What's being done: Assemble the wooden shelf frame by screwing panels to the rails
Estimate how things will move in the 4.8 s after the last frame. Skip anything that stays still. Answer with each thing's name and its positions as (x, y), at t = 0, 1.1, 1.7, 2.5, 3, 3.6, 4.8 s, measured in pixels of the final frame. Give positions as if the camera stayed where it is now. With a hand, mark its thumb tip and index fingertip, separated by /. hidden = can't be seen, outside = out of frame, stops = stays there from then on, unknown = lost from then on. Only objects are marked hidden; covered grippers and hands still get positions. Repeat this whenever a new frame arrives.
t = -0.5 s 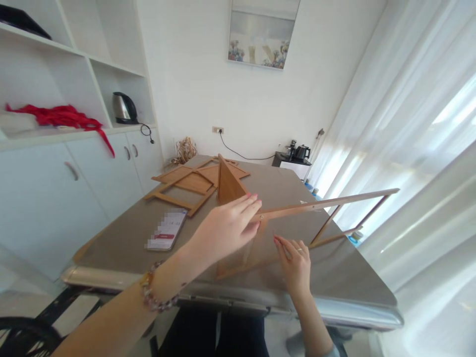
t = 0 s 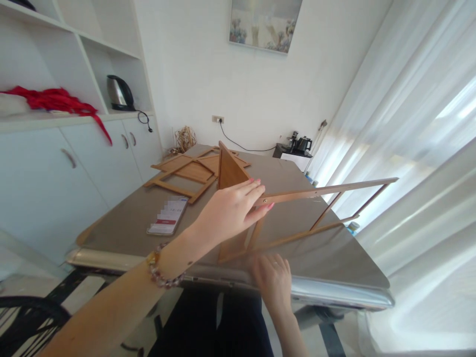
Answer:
ladder-like wooden side frame: (327, 190) (320, 191) (318, 190) (318, 191) stops
right hand: (259, 256)/(259, 269) (245, 258)/(251, 266) (246, 257)/(249, 265) (246, 256)/(253, 262) (244, 256)/(258, 260) (244, 256)/(259, 261) (245, 260)/(252, 255)

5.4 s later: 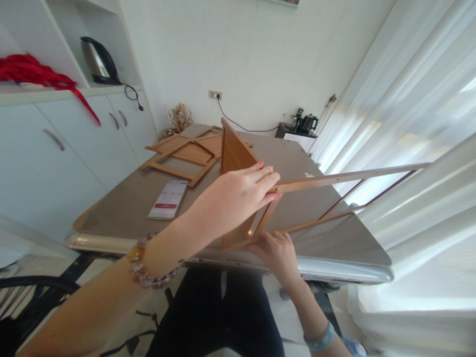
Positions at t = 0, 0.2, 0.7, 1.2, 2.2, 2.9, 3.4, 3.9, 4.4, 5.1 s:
right hand: (250, 247)/(258, 238) (250, 246)/(258, 239) (250, 248)/(259, 240) (272, 248)/(272, 233) (266, 266)/(257, 268) (256, 260)/(254, 262) (257, 254)/(253, 257) stops

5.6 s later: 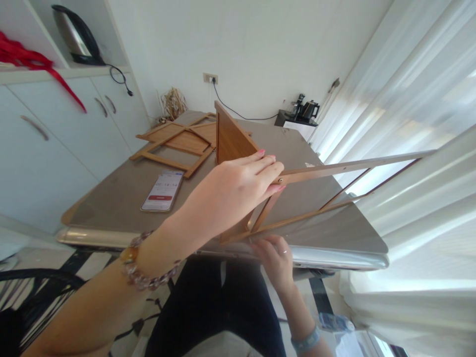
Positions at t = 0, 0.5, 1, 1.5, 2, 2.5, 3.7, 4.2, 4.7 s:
right hand: (256, 245)/(256, 244) (255, 244)/(257, 248) (253, 246)/(255, 250) (253, 250)/(251, 256) (249, 247)/(242, 257) (248, 252)/(247, 253) (246, 252)/(244, 247) (251, 245)/(257, 234) (259, 248)/(261, 236)

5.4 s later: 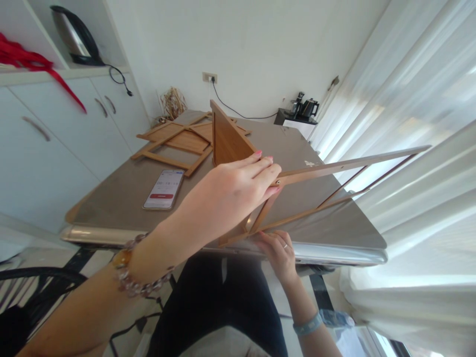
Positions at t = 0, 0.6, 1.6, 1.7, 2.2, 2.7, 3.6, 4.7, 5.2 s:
right hand: (261, 243)/(260, 233) (258, 243)/(259, 235) (252, 248)/(253, 255) (252, 248)/(250, 260) (247, 243)/(244, 257) (243, 252)/(240, 250) (242, 252)/(240, 247) (254, 248)/(254, 249) (249, 250)/(249, 255)

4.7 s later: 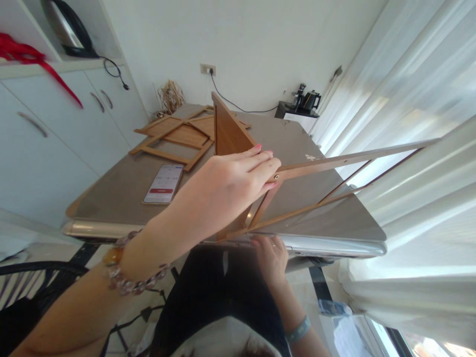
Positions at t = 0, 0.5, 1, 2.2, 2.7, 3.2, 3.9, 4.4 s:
small metal hex key: hidden hidden (239, 237) (249, 233) (249, 235) (249, 235) hidden hidden
right hand: (255, 241)/(255, 242) (250, 243)/(250, 248) (248, 236)/(233, 240) (256, 229)/(250, 239) (259, 231)/(237, 242) (260, 229)/(239, 240) (256, 235)/(257, 236) (249, 241)/(248, 243)

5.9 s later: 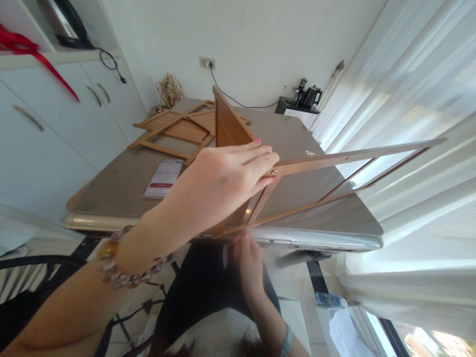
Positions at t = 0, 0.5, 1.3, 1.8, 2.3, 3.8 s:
solid wooden shelf panel: (232, 143) (230, 143) (230, 143) (229, 144) (228, 142) (224, 134)
ladder-like wooden side frame: (345, 157) (342, 156) (342, 156) (341, 156) (344, 154) (353, 145)
small metal hex key: hidden (235, 240) (234, 236) (237, 239) hidden (278, 174)
left hand: (273, 177)/(276, 166) (274, 177)/(277, 167) (275, 178)/(277, 166) (273, 178)/(279, 168) (272, 177)/(280, 161) (263, 161)/(281, 165)
right hand: (247, 233)/(234, 245) (245, 233)/(224, 249) (245, 232)/(229, 237) (244, 232)/(237, 239) (265, 247)/(251, 260) (284, 179)/(299, 199)

